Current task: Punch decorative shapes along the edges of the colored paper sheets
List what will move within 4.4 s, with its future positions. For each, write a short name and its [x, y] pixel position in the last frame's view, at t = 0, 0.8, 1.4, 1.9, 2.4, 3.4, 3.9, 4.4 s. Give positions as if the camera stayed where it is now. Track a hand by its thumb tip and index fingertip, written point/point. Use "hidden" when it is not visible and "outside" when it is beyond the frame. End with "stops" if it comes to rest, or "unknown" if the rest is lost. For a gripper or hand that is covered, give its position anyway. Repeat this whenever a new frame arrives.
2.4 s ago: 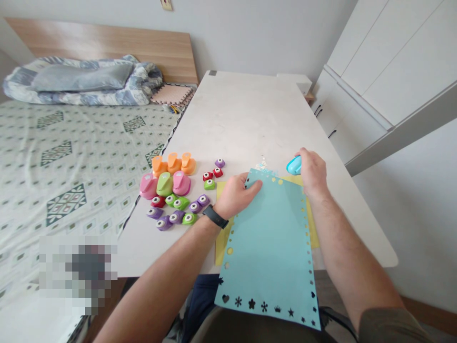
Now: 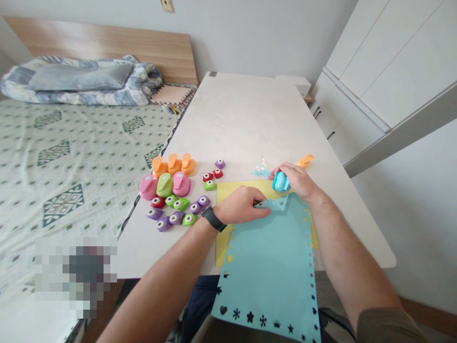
blue craft punch: [281, 182] [293, 170] [307, 170] [316, 171] [312, 169] [321, 156] stops
right hand: [280, 167]/[276, 174] [297, 158]/[290, 162] unknown

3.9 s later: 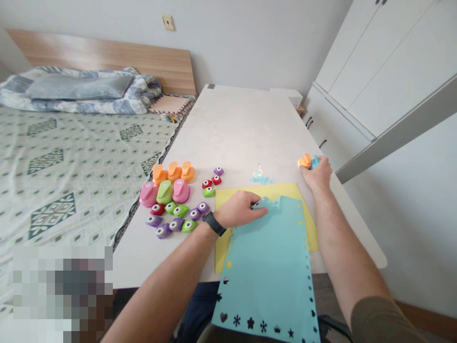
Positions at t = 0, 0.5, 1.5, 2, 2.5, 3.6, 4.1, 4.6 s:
light blue paper sheet with punched edges: [268, 260] [268, 261] hidden hidden [265, 266] [269, 250] [270, 247] [271, 245]
large pink craft punch: [181, 191] [181, 191] [181, 191] [181, 195] [219, 163] [292, 174] [287, 177] [285, 182]
right hand: [302, 167]/[317, 158] [306, 162]/[326, 151] [193, 194]/[186, 180] [181, 194]/[178, 194] [215, 176]/[221, 165] [297, 162]/[290, 164] [291, 171]/[285, 167] [287, 171]/[281, 175]

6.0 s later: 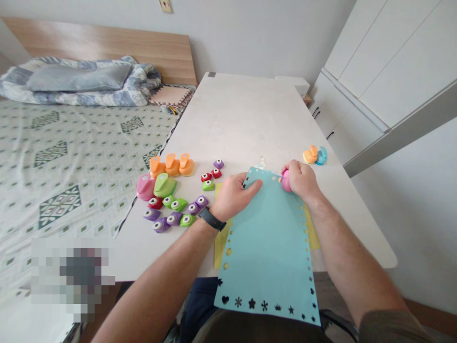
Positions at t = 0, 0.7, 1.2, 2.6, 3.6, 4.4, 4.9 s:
left hand: [263, 183]/[259, 189] [263, 183]/[259, 191] [262, 183]/[258, 191] [260, 185]/[249, 195] stops
right hand: [292, 162]/[281, 174] [289, 164]/[283, 174] [289, 170]/[281, 174] stops

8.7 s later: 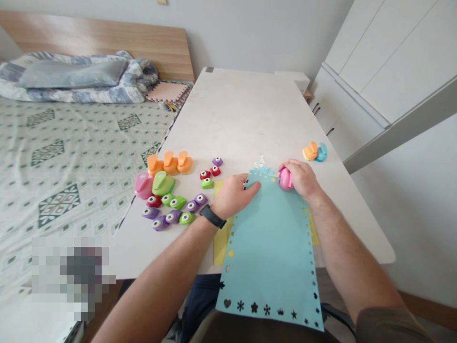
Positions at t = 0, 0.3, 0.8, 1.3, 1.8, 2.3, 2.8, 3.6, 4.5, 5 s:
large pink craft punch: [286, 179] [286, 178] [288, 177] [288, 178] [285, 180] [286, 179] [287, 177] [284, 180] [299, 169] [313, 170]
right hand: [288, 165]/[279, 172] [289, 165]/[280, 171] [291, 164]/[282, 171] [291, 164]/[282, 171] [287, 166]/[280, 173] [287, 165]/[279, 172] [290, 165]/[282, 171] [285, 166]/[277, 173] [305, 158]/[294, 160] [312, 160]/[313, 160]

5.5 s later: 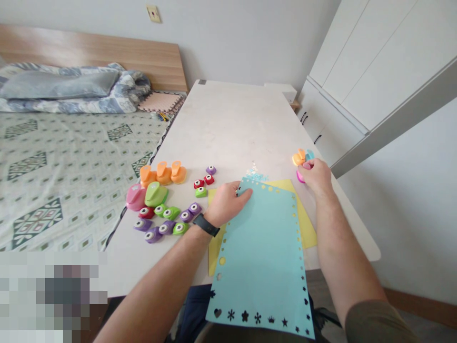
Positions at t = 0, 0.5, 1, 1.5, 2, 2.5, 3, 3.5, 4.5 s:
light blue paper sheet with punched edges: [263, 252] [264, 246] [265, 242] [269, 246] [269, 259] [268, 257] [267, 256] [266, 257] [264, 249]
right hand: [300, 168]/[305, 167] [280, 176]/[278, 176] [278, 183]/[274, 183] [274, 183]/[273, 183] [260, 190]/[260, 187] [262, 190]/[262, 188] [264, 189]/[263, 188] [264, 190]/[264, 190] [273, 177]/[272, 173]

